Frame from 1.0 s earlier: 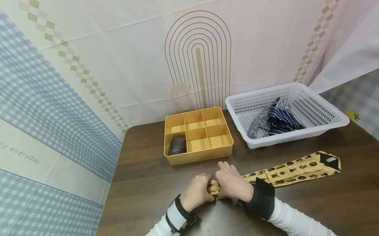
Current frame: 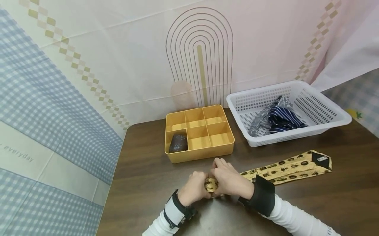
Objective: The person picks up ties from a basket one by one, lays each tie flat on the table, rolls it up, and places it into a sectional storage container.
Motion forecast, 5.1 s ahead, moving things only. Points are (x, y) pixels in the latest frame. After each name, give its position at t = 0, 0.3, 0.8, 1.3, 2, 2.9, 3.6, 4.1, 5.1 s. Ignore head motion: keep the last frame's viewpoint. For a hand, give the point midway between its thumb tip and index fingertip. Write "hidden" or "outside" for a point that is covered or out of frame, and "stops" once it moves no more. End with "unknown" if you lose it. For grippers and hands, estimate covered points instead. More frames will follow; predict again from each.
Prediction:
left hand: (211, 190) (211, 190) (216, 187) (216, 188) (219, 188) (219, 189) (218, 188) (220, 187) (215, 186)
right hand: (217, 188) (221, 189) (221, 188) (220, 188) (223, 187) (225, 187) (225, 187) (224, 187) (227, 186)

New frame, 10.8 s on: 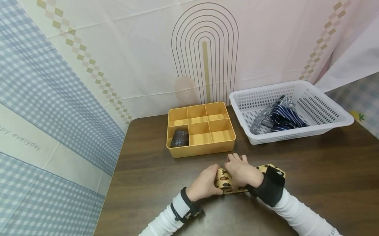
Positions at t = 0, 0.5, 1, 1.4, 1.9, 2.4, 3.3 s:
yellow patterned tie: (224, 180) (221, 179) (218, 177) (220, 176) (221, 176) (217, 176) (222, 175)
left hand: (222, 183) (221, 182) (215, 179) (217, 179) (221, 179) (216, 179) (221, 178)
right hand: (233, 183) (227, 182) (222, 180) (227, 181) (227, 181) (218, 178) (231, 177)

